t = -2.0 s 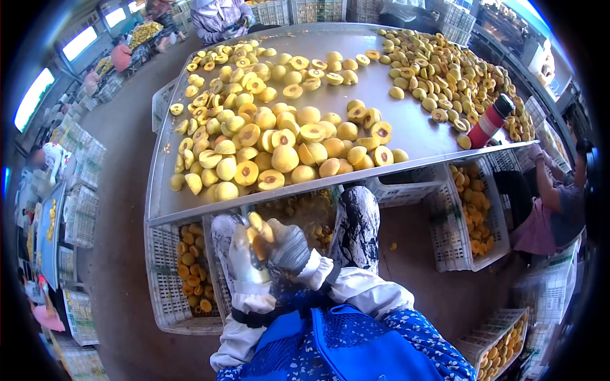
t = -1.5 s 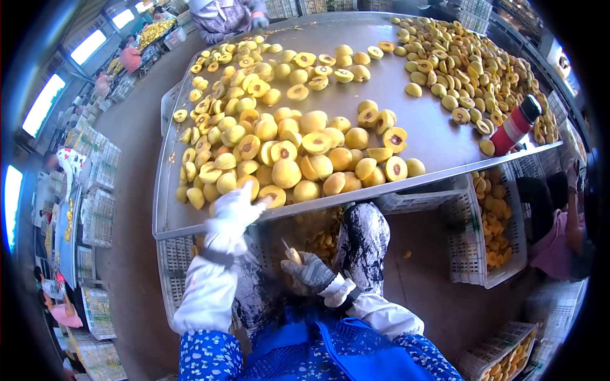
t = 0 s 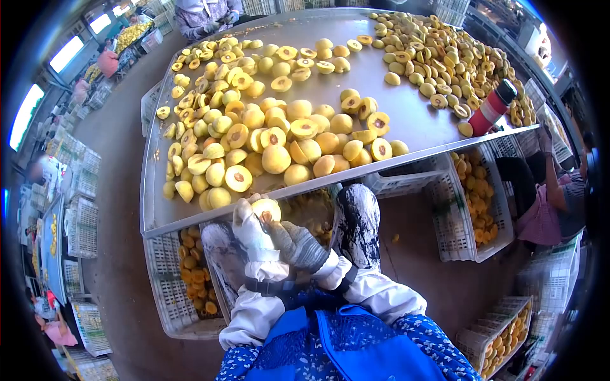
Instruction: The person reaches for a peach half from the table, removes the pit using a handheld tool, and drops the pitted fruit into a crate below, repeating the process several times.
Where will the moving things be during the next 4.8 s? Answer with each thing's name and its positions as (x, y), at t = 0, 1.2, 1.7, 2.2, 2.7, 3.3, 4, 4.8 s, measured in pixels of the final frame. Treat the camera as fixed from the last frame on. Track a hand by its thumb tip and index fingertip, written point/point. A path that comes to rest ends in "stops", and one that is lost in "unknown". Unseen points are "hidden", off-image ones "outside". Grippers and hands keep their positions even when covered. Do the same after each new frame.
metal pitting tool: (270, 224) (287, 234) (280, 219) (266, 222) (267, 227) (285, 238) (286, 226) (257, 228)
yellow peach half: (238, 178) (241, 178) (243, 182) (257, 214) (267, 215) (198, 235) hidden hidden
yellow peach half: (218, 198) (218, 198) (218, 198) (218, 198) (218, 198) (218, 198) (211, 184) (247, 218)
left hand: (240, 200)/(252, 199) (241, 183)/(229, 164) (243, 175)/(242, 168) (257, 209)/(258, 202) (242, 205)/(258, 203) (185, 220)/(187, 216) (213, 197)/(213, 171) (225, 206)/(242, 201)
right hand: (272, 235)/(270, 232) (293, 228)/(289, 251) (285, 225)/(280, 231) (271, 238)/(267, 224) (274, 233)/(270, 240) (291, 232)/(280, 246) (288, 229)/(287, 243) (256, 243)/(265, 234)

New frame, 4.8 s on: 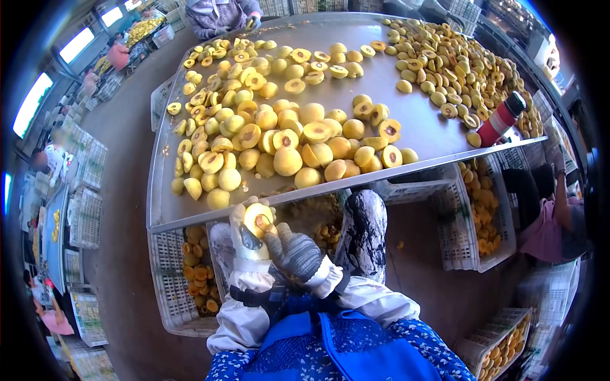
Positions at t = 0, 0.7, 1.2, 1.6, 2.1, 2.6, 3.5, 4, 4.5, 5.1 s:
metal pitting tool: (267, 230) (275, 244) (292, 239) (283, 229) (261, 218) (267, 227) (286, 243) (277, 221) (260, 225) (273, 232)
yellow peach half: (218, 199) (218, 199) (207, 192) (197, 185) (248, 213) (262, 216) hidden hidden hidden hidden
yellow peach half: (229, 179) (229, 179) (229, 179) (229, 179) (229, 179) (229, 179) (229, 179) (219, 191) (248, 220) (262, 226)
left hand: (236, 206)/(254, 202) (235, 213)/(259, 215) (228, 197)/(203, 187) (189, 185)/(201, 182) (236, 203)/(252, 196) (243, 204)/(259, 201) (219, 187)/(230, 167) (207, 188)/(220, 177) (227, 207)/(248, 203) (241, 210)/(258, 209)
right hand: (266, 244)/(274, 235) (281, 251)/(269, 250) (293, 262)/(291, 236) (286, 242)/(283, 243) (271, 235)/(268, 218) (270, 232)/(268, 241) (290, 249)/(289, 255) (283, 234)/(278, 232) (268, 242)/(266, 228) (282, 251)/(272, 227)

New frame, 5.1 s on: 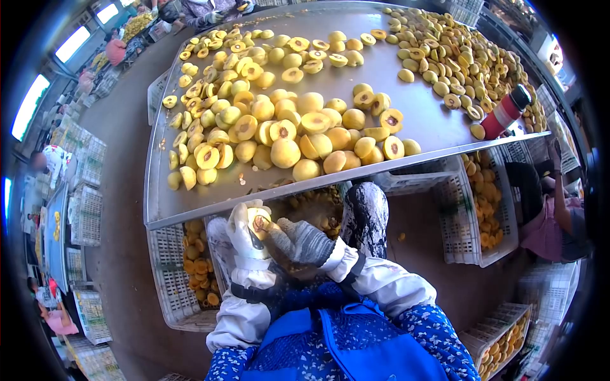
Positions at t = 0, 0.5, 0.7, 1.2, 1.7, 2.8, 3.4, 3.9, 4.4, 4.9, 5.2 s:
metal pitting tool: (270, 228) (271, 227) (270, 226) (284, 240) (289, 241) (254, 213) (262, 230) (267, 231) (268, 241) stops
yellow peach half: (258, 222) (264, 219) (264, 219) (280, 230) hidden hidden hidden hidden hidden hidden hidden
yellow peach half: (208, 157) (208, 157) (208, 157) (208, 157) (208, 157) (235, 211) (250, 221) (262, 221) (269, 228) stops
left hand: (236, 206)/(254, 204) (240, 206)/(253, 202) (242, 205)/(254, 202) (261, 209)/(282, 211) (180, 210)/(161, 200) (207, 199)/(234, 193) (226, 210)/(243, 205) (244, 206)/(258, 207) (250, 211)/(259, 213) stops
right hand: (279, 247)/(269, 222) (271, 237)/(270, 223) (273, 241)/(269, 225) (287, 232)/(288, 253) (292, 244)/(286, 253) (266, 231)/(260, 218) (271, 245)/(268, 228) (275, 241)/(269, 240) (273, 242)/(270, 252) (274, 246)/(270, 253) (273, 252)/(268, 253)

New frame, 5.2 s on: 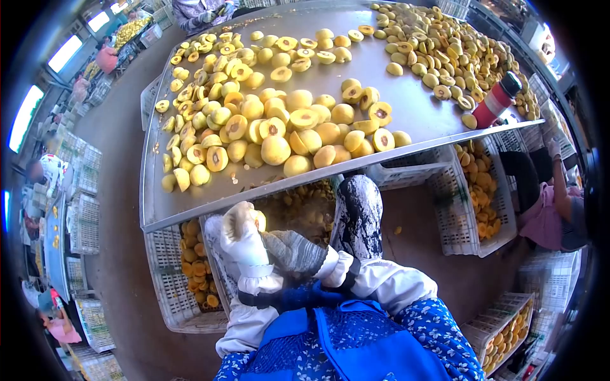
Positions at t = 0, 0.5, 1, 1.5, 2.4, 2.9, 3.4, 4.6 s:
metal pitting tool: (262, 234) (265, 227) (273, 226) (266, 227) (258, 223) (264, 229) (274, 238) (281, 234)
yellow peach half: (258, 221) (230, 239) hidden hidden hidden hidden hidden hidden
yellow peach half: (216, 158) (216, 158) (216, 158) (218, 162) (247, 212) (262, 224) (267, 226) hidden
left hand: (244, 206)/(248, 206) (207, 226)/(218, 223) (217, 157)/(200, 151) (219, 158)/(212, 156) (228, 202)/(240, 197) (251, 209)/(260, 209) (252, 211)/(260, 208) (273, 161)/(285, 144)
right hand: (265, 247)/(260, 249) (277, 232)/(274, 259) (275, 237)/(278, 245) (270, 235)/(266, 238) (263, 233)/(261, 216) (268, 237)/(269, 235) (277, 235)/(264, 240) (285, 233)/(284, 253)

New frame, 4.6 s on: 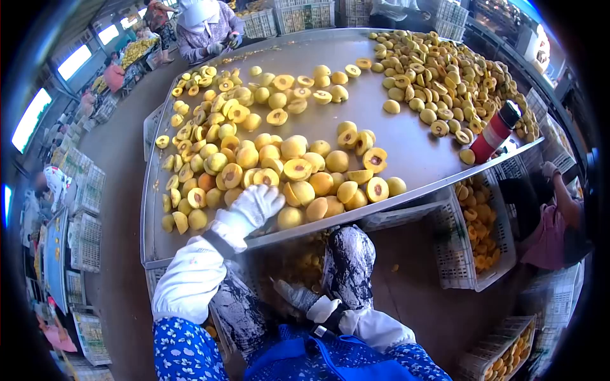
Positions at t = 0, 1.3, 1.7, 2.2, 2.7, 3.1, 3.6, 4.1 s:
metal pitting tool: (274, 283) (256, 277) (265, 279) (275, 276) (273, 279) (277, 293) (261, 295) (262, 304)
large yellow peach: (272, 198) (247, 272) (254, 274) (258, 277) (265, 278) (269, 292) (261, 280) (258, 285)
left hand: (266, 213)/(278, 197) (229, 267)/(240, 256) (241, 264)/(252, 256) (239, 266)/(256, 256) (244, 269)/(262, 259) (263, 276)/(279, 277) (246, 270)/(254, 268) (231, 274)/(255, 268)
right hand: (278, 282)/(277, 300) (262, 294)/(254, 278) (268, 288)/(265, 282) (281, 284)/(282, 278) (283, 299)/(269, 275) (285, 310)/(272, 294) (267, 297)/(270, 310) (269, 296)/(266, 319)

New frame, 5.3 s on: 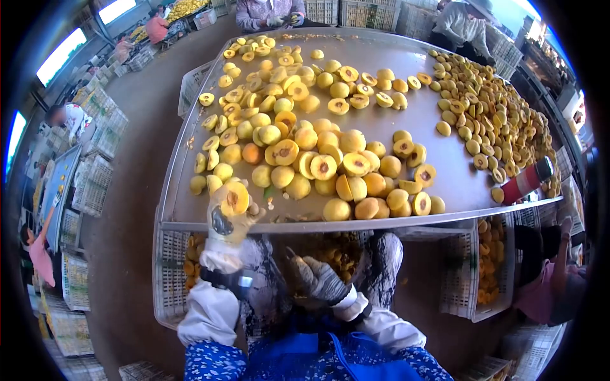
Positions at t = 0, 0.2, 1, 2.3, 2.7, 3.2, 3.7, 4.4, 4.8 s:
metal pitting tool: (293, 255) (282, 254) (287, 265) (299, 278) (303, 281) (324, 280) (318, 271) (286, 260) (288, 265)
yellow peach half: (234, 198) (254, 232) (282, 261) (297, 271) (304, 270) (218, 256) hidden hidden hidden
yellow peach half: (213, 184) (213, 184) (213, 184) (213, 184) (213, 184) (213, 184) (216, 191) (227, 219) (270, 251)
left hand: (223, 189)/(244, 185) (225, 217)/(260, 216) (247, 245)/(280, 243) (269, 242)/(306, 259) (277, 244)/(311, 256) (207, 243)/(211, 239) (211, 198)/(221, 174) (202, 211)/(232, 203) (247, 241)/(271, 227)
right hand: (297, 271)/(293, 268) (294, 280)/(287, 262) (295, 287)/(291, 264) (306, 298)/(299, 280) (312, 283)/(300, 293) (328, 268)/(316, 280) (307, 285)/(306, 278) (297, 286)/(290, 266) (294, 282)/(301, 278)

